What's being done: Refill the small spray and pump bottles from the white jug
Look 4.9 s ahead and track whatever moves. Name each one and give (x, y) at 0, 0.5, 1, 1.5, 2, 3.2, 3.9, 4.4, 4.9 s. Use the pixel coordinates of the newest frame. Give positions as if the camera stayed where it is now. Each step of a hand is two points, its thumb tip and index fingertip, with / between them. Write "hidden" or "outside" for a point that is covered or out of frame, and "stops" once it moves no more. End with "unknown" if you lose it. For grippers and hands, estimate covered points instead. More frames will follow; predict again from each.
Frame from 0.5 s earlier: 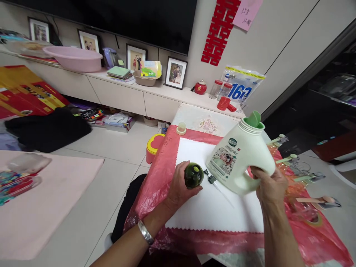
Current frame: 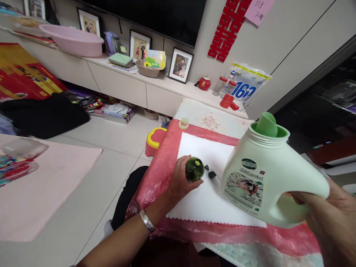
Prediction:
white detergent jug with green spout: (268, 178) (251, 167) (241, 166) (240, 164) (236, 162) (234, 160) stops
left hand: (200, 179)/(191, 157) (197, 173)/(185, 155) stops
right hand: (292, 189)/(294, 176) (280, 167)/(272, 157) (264, 164)/(258, 154) (263, 165)/(258, 152) (261, 163)/(257, 154) (267, 158)/(265, 154) (265, 160)/(264, 155) (264, 158)/(265, 154) (266, 157)/(266, 154)

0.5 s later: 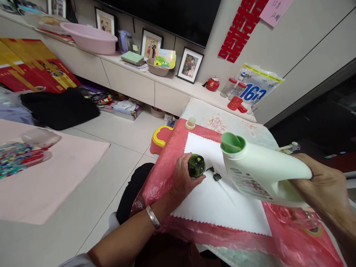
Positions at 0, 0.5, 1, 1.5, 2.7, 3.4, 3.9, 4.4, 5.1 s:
white detergent jug with green spout: (263, 172) (251, 170) (250, 168) (246, 166) (244, 164) stops
right hand: (292, 175)/(283, 163) (274, 170)/(268, 160) (272, 171)/(267, 157) (271, 169)/(266, 159) (278, 165)/(276, 160) (276, 166)/(275, 161) (275, 163)/(276, 160) (277, 163)/(278, 160) (278, 162)/(278, 159)

